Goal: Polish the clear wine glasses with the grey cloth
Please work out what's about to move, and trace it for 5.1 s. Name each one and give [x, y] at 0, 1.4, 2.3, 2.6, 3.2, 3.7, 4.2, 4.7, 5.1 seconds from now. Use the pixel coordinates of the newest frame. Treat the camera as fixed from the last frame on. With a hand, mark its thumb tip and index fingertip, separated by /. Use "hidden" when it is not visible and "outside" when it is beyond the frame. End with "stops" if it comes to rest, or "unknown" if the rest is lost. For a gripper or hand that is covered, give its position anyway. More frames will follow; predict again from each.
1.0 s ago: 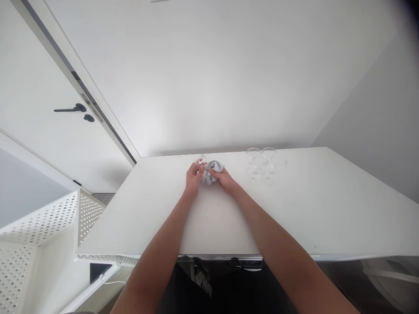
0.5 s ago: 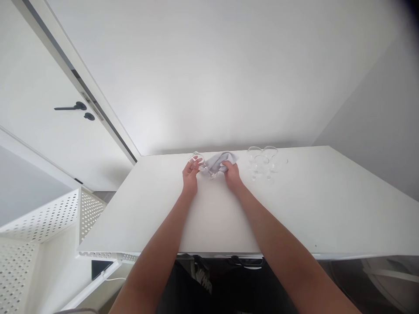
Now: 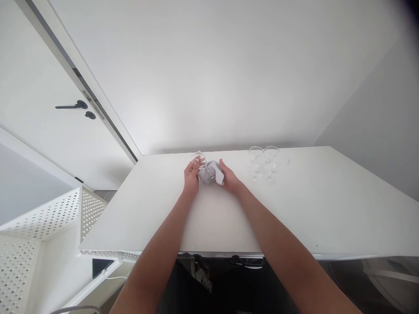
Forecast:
grey cloth: [211, 173] [210, 184] [214, 180] [211, 184] [213, 178] [217, 169] stops
left hand: [196, 161]/[201, 157] [202, 163]/[206, 159] [201, 162]/[205, 159] [201, 162]/[205, 159] [199, 162]/[201, 157] [201, 163]/[200, 157] [206, 167]/[198, 156] [209, 169]/[201, 158] [214, 172]/[206, 159]
right hand: [222, 158]/[210, 166] [209, 172]/[207, 176] [211, 170]/[207, 173] [207, 174]/[207, 177] [213, 167]/[212, 170] [220, 163]/[222, 166] [216, 163]/[218, 160] [216, 166]/[219, 163] [218, 166]/[219, 159]

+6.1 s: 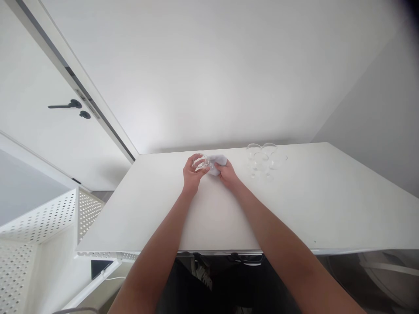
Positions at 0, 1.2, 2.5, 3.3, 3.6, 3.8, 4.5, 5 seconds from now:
grey cloth: [217, 164] [218, 165] [204, 180] hidden hidden hidden [222, 197] [231, 209]
clear wine glass: [202, 164] [201, 164] [197, 163] [234, 162] [240, 161] stops
left hand: [209, 168]/[200, 156] [207, 167]/[199, 155] [204, 162]/[196, 154] [198, 162]/[199, 164] [197, 161]/[199, 166] [201, 163]/[196, 175] [209, 184]/[198, 186] [219, 187]/[203, 192]
right hand: [215, 163]/[216, 158] [213, 163]/[216, 160] [207, 183]/[200, 177] [237, 191]/[231, 176] [240, 190]/[236, 175] [241, 190]/[236, 174] [218, 195]/[219, 198] [225, 207]/[229, 207]

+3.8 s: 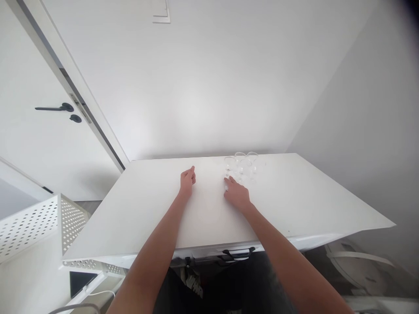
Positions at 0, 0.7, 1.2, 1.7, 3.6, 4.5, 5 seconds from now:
grey cloth: hidden [215, 198] [223, 208] [224, 209] [221, 203] stops
clear wine glass: [230, 166] [230, 166] [230, 166] [230, 166] [241, 166] [228, 166] [185, 171]
clear wine glass: [253, 163] [253, 163] [253, 163] [253, 163] [262, 165] [245, 167] [198, 171]
clear wine glass: [250, 160] [250, 160] [250, 160] [250, 160] [256, 159] [242, 161] [201, 163]
left hand: [196, 168]/[191, 179] [204, 186]/[193, 190] [213, 189]/[198, 194] [212, 190]/[198, 194] [253, 166]/[256, 166] [230, 165]/[239, 167] [188, 167]/[198, 168]
right hand: [230, 192]/[226, 179] [212, 196]/[213, 199] [218, 206]/[221, 206] [219, 207]/[222, 206] [214, 196]/[215, 192] [215, 197]/[215, 194] [215, 197]/[216, 195]

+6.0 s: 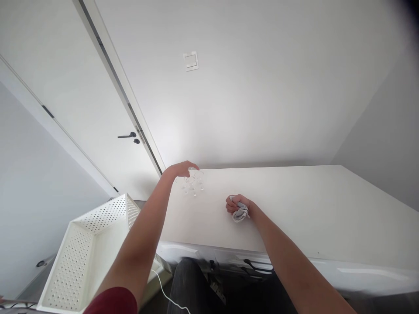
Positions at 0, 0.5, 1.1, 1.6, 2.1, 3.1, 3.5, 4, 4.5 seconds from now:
grey cloth: [240, 212] [240, 212] [240, 212] [239, 213] [242, 200] [254, 179] [250, 176] [246, 181] [254, 175]
clear wine glass: [194, 184] [194, 184] [192, 183] [218, 171] [233, 168] stops
left hand: [191, 175]/[196, 169] [198, 196]/[192, 197] [199, 186]/[192, 187] [222, 177]/[217, 171] [234, 176]/[229, 168] [236, 179]/[232, 170] [238, 182]/[236, 172] [234, 179]/[231, 170] [233, 179]/[230, 170]
right hand: [235, 205]/[237, 203] [235, 205]/[236, 204] [235, 205]/[237, 204] [236, 208]/[235, 209] [245, 184]/[238, 190] [255, 170]/[257, 174] [253, 168]/[254, 176] [243, 177]/[246, 177] [264, 166]/[261, 169]

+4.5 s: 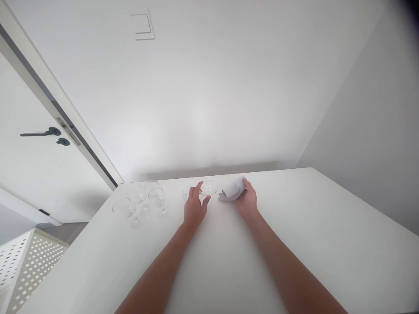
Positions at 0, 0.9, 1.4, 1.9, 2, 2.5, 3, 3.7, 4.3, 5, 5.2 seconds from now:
grey cloth: [232, 189] [218, 195] [227, 193] [218, 196] [221, 198] [217, 197] [219, 199] [225, 195] [222, 195] [220, 199] [218, 198]
clear wine glass: [209, 188] [214, 194] [222, 193] [213, 196] [214, 194] [211, 196] [213, 197] [218, 193] [215, 192] [213, 196] [212, 195]
left hand: [206, 196]/[202, 183] [214, 199]/[212, 183] [209, 194]/[205, 187] [195, 190]/[194, 198] [196, 190]/[195, 197] [193, 191]/[192, 198] [197, 192]/[193, 199] [201, 195]/[197, 200] [197, 195]/[194, 199] stops
right hand: [244, 178]/[240, 181] [216, 198]/[215, 185] [225, 187]/[225, 180] [217, 203]/[215, 181] [219, 201]/[218, 178] [224, 205]/[214, 184] [224, 205]/[213, 189] [229, 199]/[223, 183] [227, 201]/[219, 183] [226, 202]/[217, 186] [226, 204]/[215, 187]

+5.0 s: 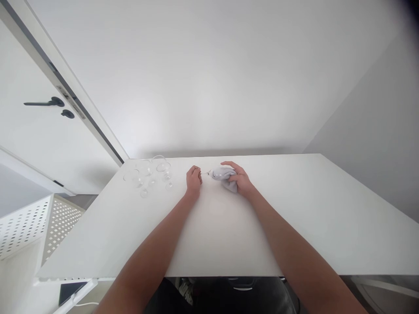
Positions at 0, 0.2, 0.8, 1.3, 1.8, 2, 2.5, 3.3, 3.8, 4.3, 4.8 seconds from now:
grey cloth: [225, 177] [223, 176] [224, 178] [235, 172] [234, 168] [230, 167] [229, 179] [228, 169] [234, 170] [226, 172] [227, 159]
clear wine glass: [219, 174] [218, 173] [218, 175] [230, 169] [222, 165] [225, 168] [221, 169] [224, 167] [230, 173] [222, 167] [218, 164]
left hand: [201, 171]/[197, 175] [202, 172]/[199, 176] [203, 172]/[200, 176] [219, 180]/[219, 180] [221, 178]/[219, 183] [222, 180]/[221, 186] [219, 176]/[224, 181] [220, 176]/[221, 177] [222, 181]/[219, 189] [216, 173]/[218, 177] [215, 173]/[216, 174]
right hand: [231, 180]/[222, 165] [231, 181]/[221, 166] [231, 181]/[221, 169] [237, 175]/[235, 159] [238, 168]/[238, 161] [237, 164]/[232, 164] [232, 164]/[227, 170] [241, 158]/[227, 159] [248, 158]/[235, 159] [238, 159]/[226, 161] [225, 170]/[218, 166]

